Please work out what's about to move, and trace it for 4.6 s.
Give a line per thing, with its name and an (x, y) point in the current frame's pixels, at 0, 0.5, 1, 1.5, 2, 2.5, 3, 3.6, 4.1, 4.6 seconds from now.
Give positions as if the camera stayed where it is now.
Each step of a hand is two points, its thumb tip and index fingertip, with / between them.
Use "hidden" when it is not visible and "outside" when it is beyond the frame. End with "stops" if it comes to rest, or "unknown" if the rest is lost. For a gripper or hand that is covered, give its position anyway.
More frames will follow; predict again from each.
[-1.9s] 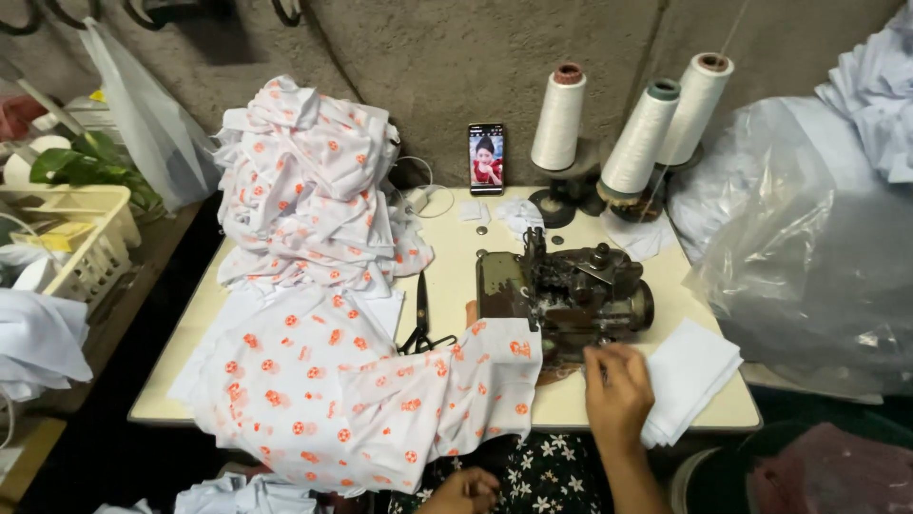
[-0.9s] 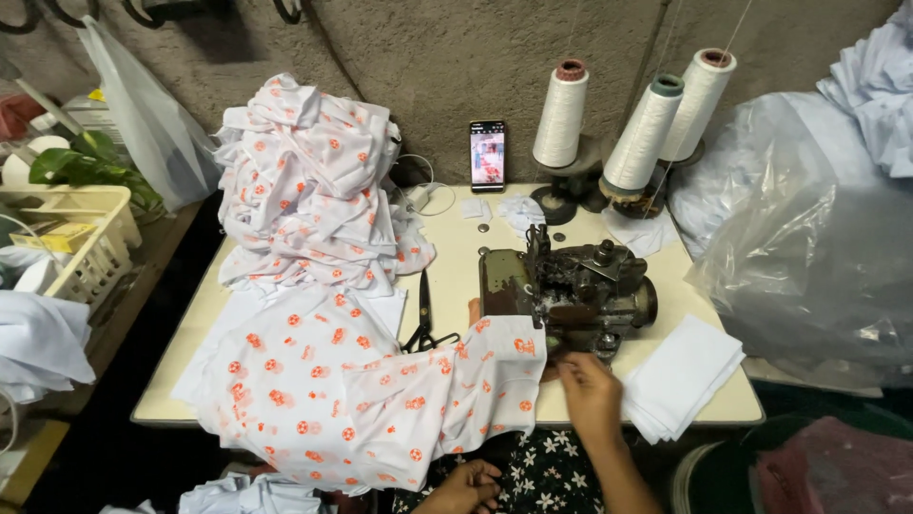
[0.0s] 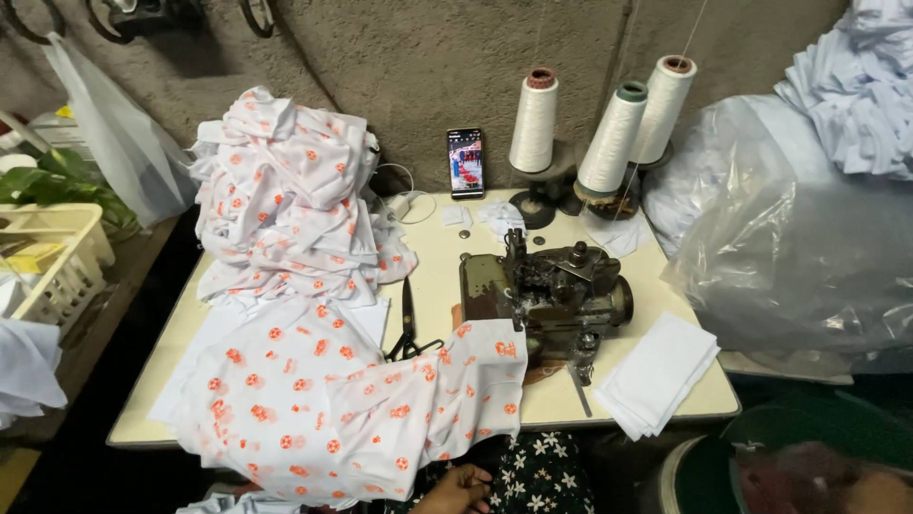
white fabric strip: (658, 373) (658, 373) (658, 373) (648, 360) (635, 382) (697, 343) (615, 379) (597, 384) (600, 386) (627, 383)
left hand: (490, 487)/(493, 479) (492, 489)/(494, 481) (513, 491)/(514, 492) (621, 382)/(615, 372) (612, 379)/(609, 376) (607, 396)/(619, 388) (628, 396)/(628, 372) (560, 372)/(560, 372) (557, 395)/(553, 382) (563, 404)/(561, 395)

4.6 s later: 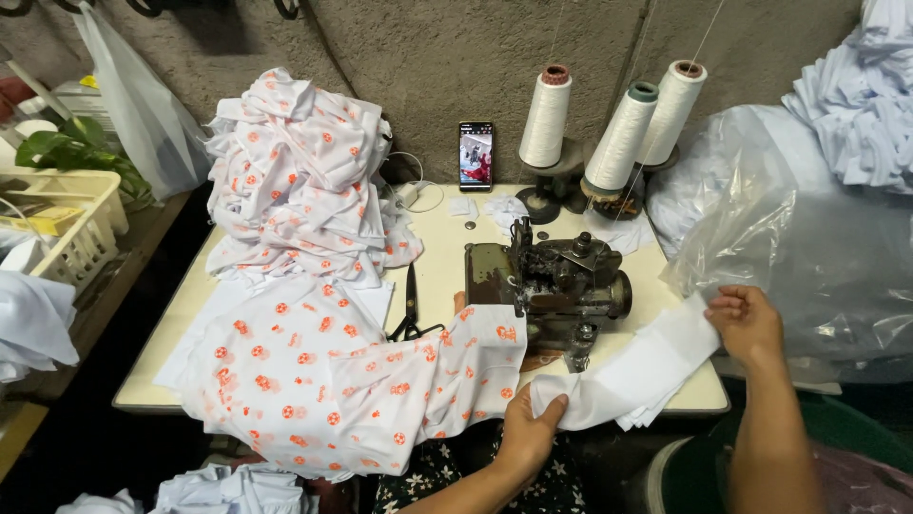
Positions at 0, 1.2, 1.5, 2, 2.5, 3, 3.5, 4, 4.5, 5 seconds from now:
black scissors: (409, 313) (409, 313) (409, 313) (392, 281) (415, 281) (407, 281) (408, 274) (416, 256) (535, 435) (528, 459)
white fabric strip: (631, 377) (426, 406) (393, 423) (353, 427) (346, 410) (332, 394) (306, 393) (320, 394) (401, 407) (445, 403)
left hand: (565, 396)/(563, 388) (341, 365)/(395, 341) (381, 414)/(401, 401) (346, 417)/(349, 402) (335, 409)/(321, 387) (334, 394)/(330, 342) (322, 408)/(294, 324) (328, 400)/(325, 331) (404, 426)/(430, 336) (437, 425)/(467, 342)
right hand: (712, 310)/(720, 290) (453, 443)/(454, 427) (365, 371)/(377, 365) (387, 313)/(393, 298) (396, 309)/(398, 305) (393, 305)/(419, 285) (416, 290)/(415, 291) (392, 294)/(396, 283) (538, 454)/(529, 476) (537, 513)/(538, 499)

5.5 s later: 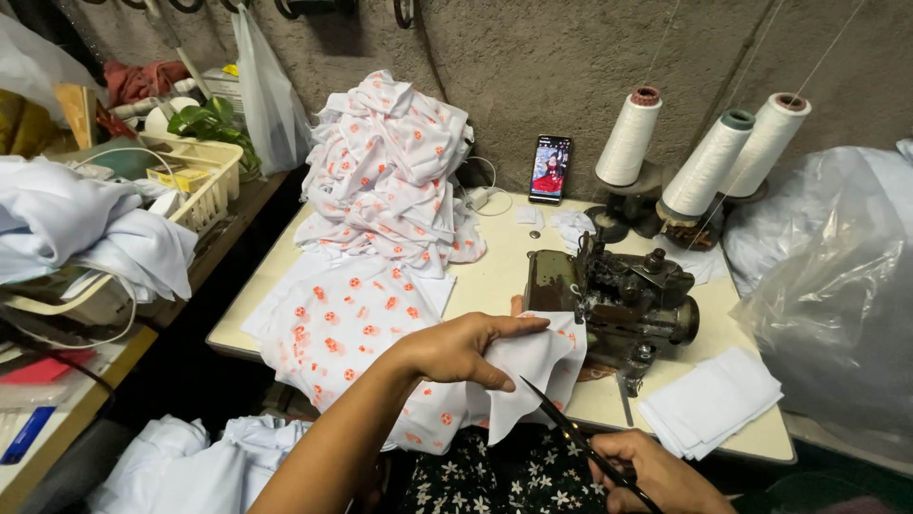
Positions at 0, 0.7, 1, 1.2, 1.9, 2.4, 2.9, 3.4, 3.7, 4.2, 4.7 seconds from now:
black scissors: (576, 438) (572, 433) (568, 433) (562, 429) (532, 416) (444, 294) (476, 278) stops
white fabric strip: (519, 368) (517, 371) (510, 372) (508, 376) (489, 383) (385, 475) (397, 477) (417, 473) (433, 476) (532, 476) (574, 462)
white fabric offcut: hidden hidden hidden hidden hidden hidden (455, 442) (469, 441) (501, 445) (606, 455) (741, 383)
left hand: (509, 388)/(542, 323) (507, 388)/(542, 340) (505, 392)/(537, 333) (507, 391)/(534, 329) (487, 392)/(514, 338) (390, 476)/(411, 406) (407, 500)/(446, 441) (425, 497)/(466, 437) (441, 497)/(486, 445) (548, 494)/(591, 437) (578, 458)/(593, 418)
right hand: (594, 499)/(606, 483) (581, 501)/(608, 496) (583, 500)/(606, 485) (574, 500)/(597, 481) (543, 489)/(566, 479) (430, 304)/(427, 311) (436, 294)/(450, 291) (427, 294)/(438, 291) (433, 330)/(429, 296) (613, 460)/(610, 463) (732, 383)/(788, 380)

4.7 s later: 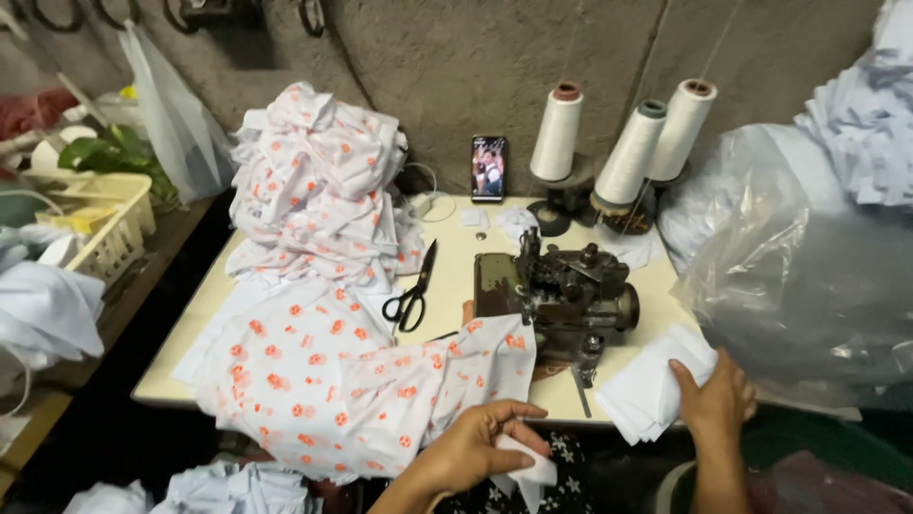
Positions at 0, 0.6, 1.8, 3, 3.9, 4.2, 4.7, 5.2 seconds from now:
white fabric strip: (529, 468) (533, 418) (512, 412) (514, 382) (518, 404) (514, 406) (485, 443) (471, 443)
left hand: (533, 464)/(545, 420) (533, 397)/(535, 332) (496, 341)/(492, 352) (495, 313)/(491, 306) (508, 328)/(507, 307) (509, 330)/(511, 319) (491, 396)/(498, 386) (473, 390)/(466, 393)
right hand: (674, 361)/(724, 350) (535, 426)/(525, 423) (536, 463)/(518, 447) (538, 458)/(535, 458) (532, 475)/(537, 485) (521, 473)/(531, 476) (499, 499)/(490, 500) (500, 478)/(495, 468)

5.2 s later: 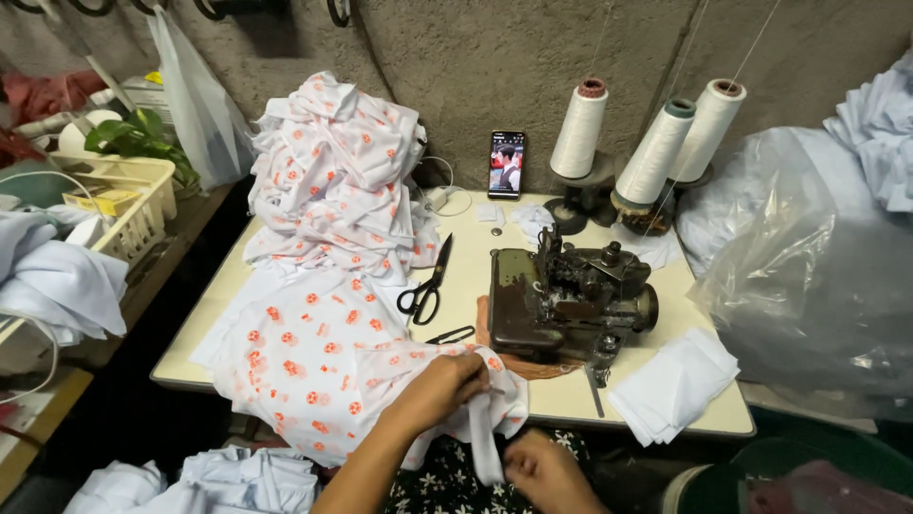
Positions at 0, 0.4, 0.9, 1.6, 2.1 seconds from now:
white fabric strip: (482, 435) (474, 418) (493, 381) (533, 315) hidden
left hand: (486, 383)/(479, 386) (482, 388)/(489, 382) (499, 360)/(504, 355) (526, 342)/(524, 342) (524, 333)/(522, 334)
right hand: (509, 472)/(504, 462) (507, 388)/(503, 374) (521, 360)/(523, 328) (537, 366)/(529, 352) (520, 393)/(514, 377)

